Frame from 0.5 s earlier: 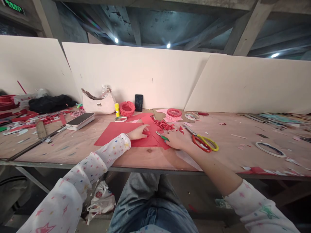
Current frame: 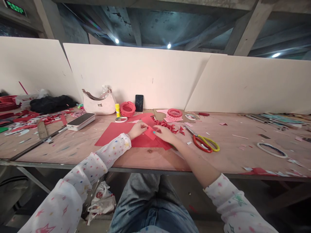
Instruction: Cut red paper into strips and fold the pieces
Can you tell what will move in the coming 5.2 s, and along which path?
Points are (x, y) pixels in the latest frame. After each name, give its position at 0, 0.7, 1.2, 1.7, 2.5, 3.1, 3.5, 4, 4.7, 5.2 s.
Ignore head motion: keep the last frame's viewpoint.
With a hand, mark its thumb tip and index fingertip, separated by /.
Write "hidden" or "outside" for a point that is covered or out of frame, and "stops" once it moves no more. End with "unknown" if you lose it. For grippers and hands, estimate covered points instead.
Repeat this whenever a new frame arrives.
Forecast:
green craft knife: (167, 140) (170, 142) (170, 142) (173, 146) (173, 146) (172, 145) stops
small red paper piece: (150, 133) (153, 127) (157, 129) (156, 129) (158, 131) (158, 135) stops
left hand: (149, 128)/(149, 128) (149, 126)/(148, 127) (157, 131)/(155, 132) (161, 138)/(161, 140) (157, 131)/(155, 134) stops
right hand: (155, 133)/(153, 126) (159, 133)/(158, 119) (159, 129)/(156, 124) (156, 132)/(154, 129) (156, 134)/(158, 133) stops

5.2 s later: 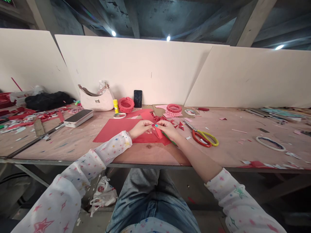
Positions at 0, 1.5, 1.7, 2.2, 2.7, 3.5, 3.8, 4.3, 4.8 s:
small red paper piece: (158, 131) (156, 128) stops
left hand: (155, 125)/(155, 128) (152, 126)/(151, 127) (152, 127)/(152, 129) (151, 124)/(148, 128) (151, 122)/(146, 127) (152, 128)/(150, 133) (152, 127)/(149, 132) (151, 128)/(153, 130) (148, 127)/(148, 130)
right hand: (156, 126)/(156, 126) (157, 124)/(155, 125) (156, 125)/(155, 126) (158, 127)/(155, 128) (159, 127)/(159, 129) (158, 128)/(159, 130) (160, 127)/(161, 129) (156, 129)/(154, 130) (159, 128)/(160, 131)

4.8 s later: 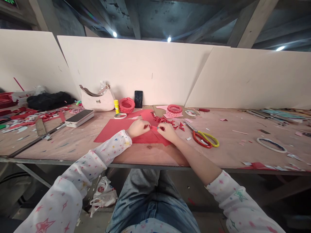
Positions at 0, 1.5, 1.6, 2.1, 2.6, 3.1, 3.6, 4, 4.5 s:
green craft knife: hidden (172, 140) (172, 140) (172, 140) (172, 140) (171, 141) (168, 137) stops
left hand: (148, 127)/(149, 130) (154, 131)/(157, 131) (154, 130)/(157, 131) (155, 130)/(156, 133) (156, 130)/(157, 133) (156, 129)/(156, 133) (153, 127)/(154, 132) (152, 127)/(154, 132) (155, 124)/(154, 129)
right hand: (160, 129)/(161, 132) (158, 128)/(158, 127) (158, 128)/(158, 127) (158, 127)/(157, 127) (158, 128)/(157, 127) (158, 128)/(157, 127) (157, 126)/(158, 128) (158, 125)/(159, 126) (160, 124)/(158, 124)

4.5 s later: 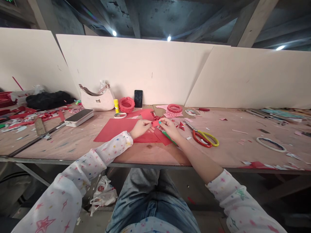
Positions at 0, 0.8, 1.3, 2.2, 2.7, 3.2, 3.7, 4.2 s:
small red paper piece: (155, 124) (155, 130) stops
left hand: (154, 124)/(154, 129) (154, 129)/(153, 134) (152, 125)/(151, 131) (152, 129)/(152, 132) (154, 127)/(156, 129) (153, 130)/(156, 130) (154, 131)/(155, 134) (154, 127)/(153, 131)
right hand: (159, 123)/(158, 124) (158, 129)/(157, 130) (159, 128)/(158, 129) (158, 130)/(159, 131) (160, 128)/(160, 130) (158, 129)/(159, 131) (157, 128)/(154, 128) (159, 128)/(157, 128)

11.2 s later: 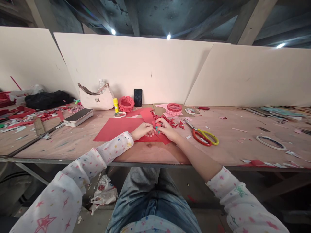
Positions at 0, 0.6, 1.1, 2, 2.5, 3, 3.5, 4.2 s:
right hand: (159, 129)/(156, 124) (159, 128)/(157, 123) (159, 129)/(157, 124) (159, 128)/(158, 125) (161, 127)/(161, 124) (158, 127)/(153, 123) (156, 125)/(158, 130) (157, 126)/(158, 131)

